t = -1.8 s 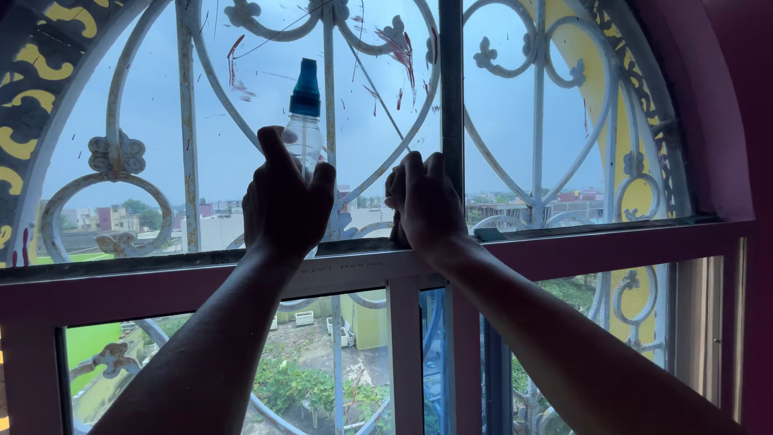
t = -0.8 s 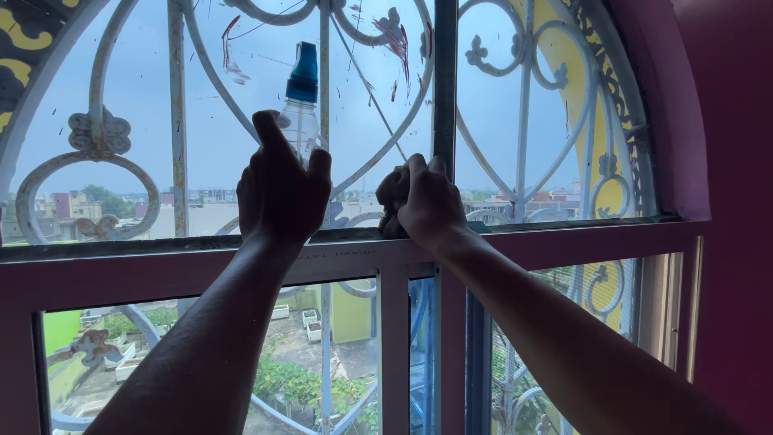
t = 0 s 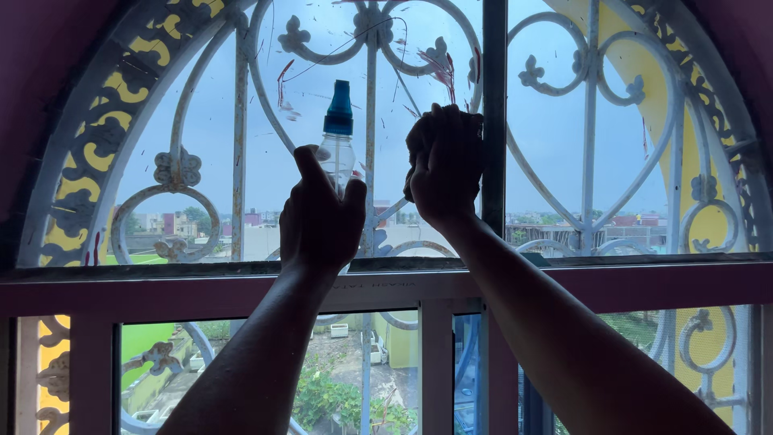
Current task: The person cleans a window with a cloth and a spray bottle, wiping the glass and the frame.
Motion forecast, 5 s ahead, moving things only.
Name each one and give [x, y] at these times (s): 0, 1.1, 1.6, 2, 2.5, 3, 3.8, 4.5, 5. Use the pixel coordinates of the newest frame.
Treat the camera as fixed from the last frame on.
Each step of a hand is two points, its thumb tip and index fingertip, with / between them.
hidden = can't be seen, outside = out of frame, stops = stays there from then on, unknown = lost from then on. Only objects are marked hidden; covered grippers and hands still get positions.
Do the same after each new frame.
clear spray bottle with blue nozzle: [336, 174] [342, 172] [338, 174] [339, 176] [342, 172] [341, 173] [343, 172] [346, 168] [307, 170]
dark cleaning cloth: [442, 150] [415, 132] [393, 158] [432, 167] [403, 112] [395, 155] [392, 129] [408, 117] [378, 130]
left hand: [355, 181]/[319, 154] [363, 177]/[323, 154] [365, 172]/[320, 161] [358, 182]/[321, 158] [370, 170]/[326, 163] [363, 174]/[323, 156] [365, 170]/[325, 159] [367, 173]/[323, 156] [338, 149]/[284, 128]
right hand: [423, 147]/[436, 104] [377, 143]/[393, 91] [353, 170]/[357, 118] [388, 173]/[412, 121] [348, 134]/[375, 67] [366, 158]/[371, 104] [350, 155]/[351, 102] [366, 130]/[375, 75] [333, 139]/[340, 113]

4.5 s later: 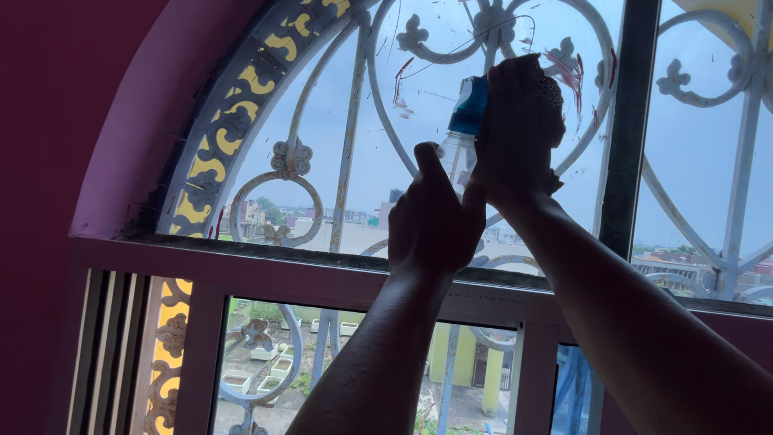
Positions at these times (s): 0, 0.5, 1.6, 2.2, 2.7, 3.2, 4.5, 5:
clear spray bottle with blue nozzle: [457, 169] [417, 168] [365, 154] [368, 157] [323, 151] [271, 153] [268, 161] [260, 165]
dark cleaning cloth: [525, 121] [487, 133] [478, 152] [477, 150] [476, 153] [450, 99] [454, 103] [378, 76]
left hand: [480, 176]/[433, 155] [454, 148]/[397, 124] [408, 128]/[394, 114] [412, 130]/[391, 120] [363, 127]/[343, 119] [310, 129]/[293, 116] [298, 146]/[280, 124] [301, 152]/[281, 134]
right hand: [474, 132]/[495, 75] [440, 139]/[449, 113] [426, 155]/[440, 108] [423, 160]/[436, 113] [424, 163]/[434, 118] [405, 92]/[417, 79] [407, 95]/[420, 82] [326, 98]/[324, 51]

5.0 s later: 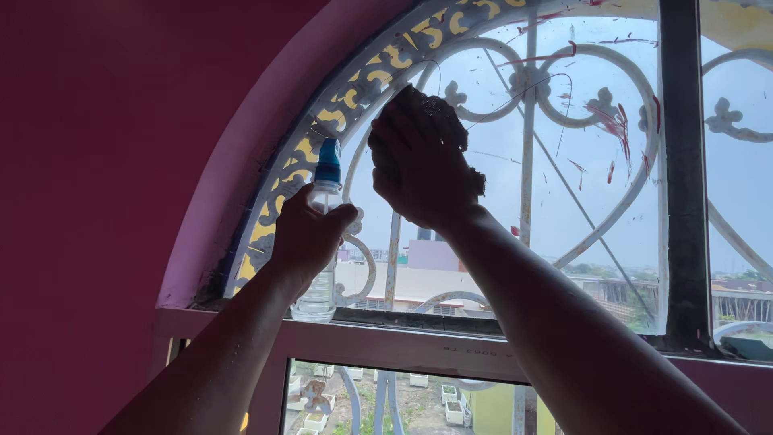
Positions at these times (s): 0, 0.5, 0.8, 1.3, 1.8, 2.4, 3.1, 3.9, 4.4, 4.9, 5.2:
clear spray bottle with blue nozzle: [320, 230] [317, 226] [280, 227] [280, 226] [280, 228] [277, 205] [257, 214] stops
dark cleaning cloth: [428, 143] [486, 183] [485, 146] [400, 99] [351, 142] [424, 161] [411, 133] [417, 125] [412, 188] [394, 136] [391, 183]
left hand: [358, 215]/[337, 199] [350, 209]/[333, 196] [309, 202]/[306, 183] [306, 210]/[298, 194] [307, 213]/[284, 184] [305, 181]/[288, 167] [291, 195]/[289, 184] stops
right hand: [380, 165]/[378, 125] [439, 206]/[443, 180] [437, 143]/[449, 129] [356, 98]/[366, 72] [305, 159]/[307, 126] [380, 173]/[378, 141] [363, 136]/[368, 110] [371, 115]/[385, 91] [372, 211]/[368, 164] [351, 139]/[356, 111] [353, 204]/[348, 159]

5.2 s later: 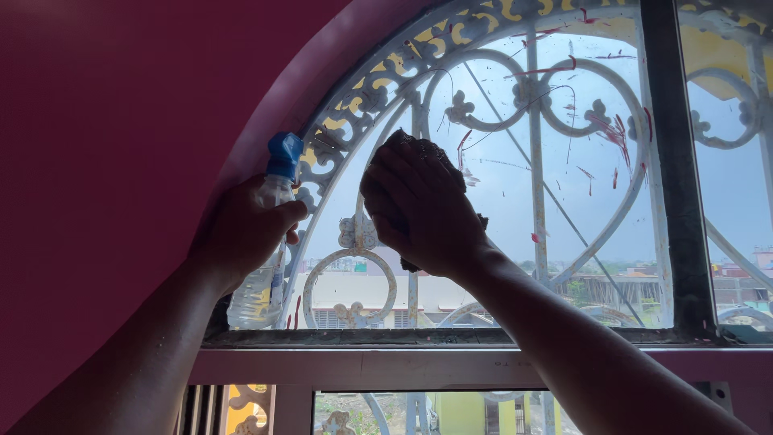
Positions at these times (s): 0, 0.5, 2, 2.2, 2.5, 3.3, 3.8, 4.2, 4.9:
clear spray bottle with blue nozzle: [267, 234] [267, 232] [265, 237] [266, 237] [264, 235] [268, 235] [501, 194] [552, 182] [497, 178]
dark cleaning cloth: [418, 193] [427, 136] [532, 185] [514, 198] [431, 201] [564, 178] [599, 205] [617, 214] [624, 213]
left hand: [306, 212]/[298, 198] [306, 209]/[299, 197] [304, 206]/[297, 195] [305, 208]/[296, 199] [302, 209]/[295, 200] [308, 211]/[298, 200] [550, 169]/[522, 157] [599, 146]/[568, 152] [542, 136]/[520, 143]
right hand: [377, 217]/[372, 170] [381, 133]/[394, 106] [488, 172]/[501, 157] [463, 203]/[475, 175] [383, 230]/[386, 181] [518, 176]/[533, 165] [553, 206]/[568, 177] [576, 210]/[593, 170] [569, 210]/[602, 163]

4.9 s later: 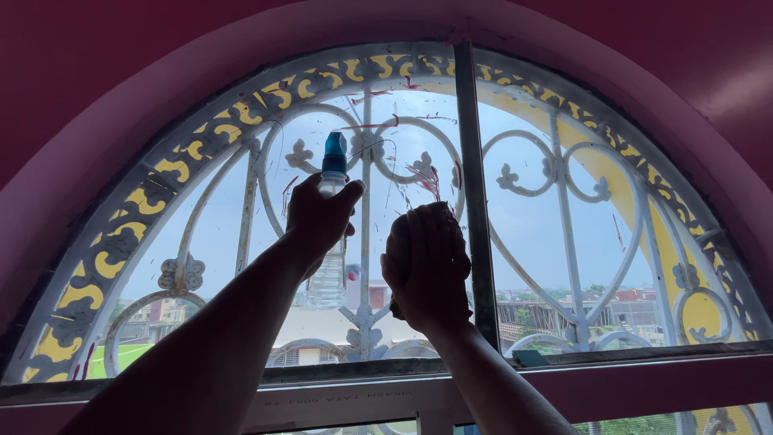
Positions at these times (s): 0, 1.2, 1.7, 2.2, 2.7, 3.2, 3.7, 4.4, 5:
clear spray bottle with blue nozzle: [329, 222] [280, 222] [261, 214] [232, 228] stops
dark cleaning cloth: [429, 256] [364, 220] [395, 176] [362, 221] [362, 171] [387, 225] [356, 180] [397, 185] [350, 236]
left hand: [363, 185]/[353, 191] [312, 186]/[306, 194] [288, 181]/[282, 181] [259, 187]/[256, 201] [252, 187]/[251, 206] [254, 191]/[253, 210] [255, 194]/[258, 202] stops
right hand: [385, 253]/[410, 211] [322, 238]/[330, 200] [363, 157]/[377, 155] [323, 243]/[326, 197] [319, 164]/[335, 152] [355, 245]/[363, 218] [316, 179]/[328, 166] [363, 162]/[377, 162] [317, 260]/[314, 222]

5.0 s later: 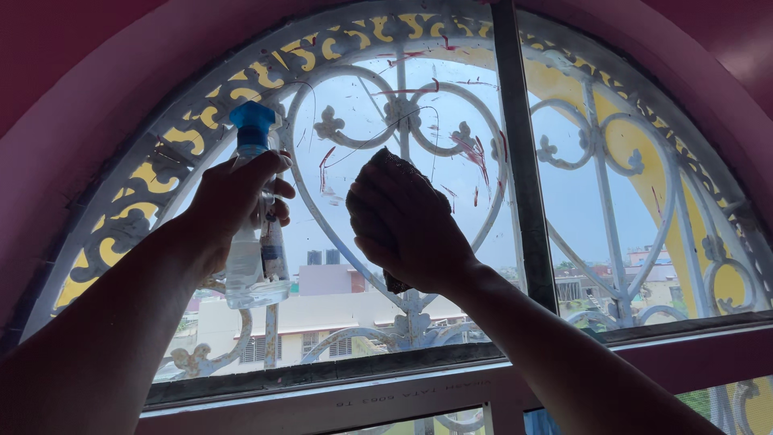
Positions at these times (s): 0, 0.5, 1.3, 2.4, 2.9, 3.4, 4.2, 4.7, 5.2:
clear spray bottle with blue nozzle: [255, 210] [255, 210] [245, 211] [345, 227] [341, 224] [297, 221] [169, 221] [158, 229] [115, 246]
dark cleaning cloth: [397, 213] [466, 178] [475, 125] [485, 143] [472, 118] [400, 183] [338, 120] [330, 95] [221, 144]
left hand: [288, 168]/[287, 174] [285, 169]/[284, 174] [284, 162]/[287, 170] [380, 182]/[371, 183] [379, 175]/[365, 189] [330, 173]/[325, 189] [204, 167]/[210, 188] [193, 169]/[204, 200] [163, 178]/[161, 207]
right hand: [360, 241]/[357, 198] [431, 154]/[441, 144] [438, 115]/[449, 108] [455, 144]/[463, 133] [437, 108]/[447, 101] [356, 191]/[369, 167] [291, 117]/[303, 81] [282, 82]/[301, 68] [173, 156]/[169, 118]

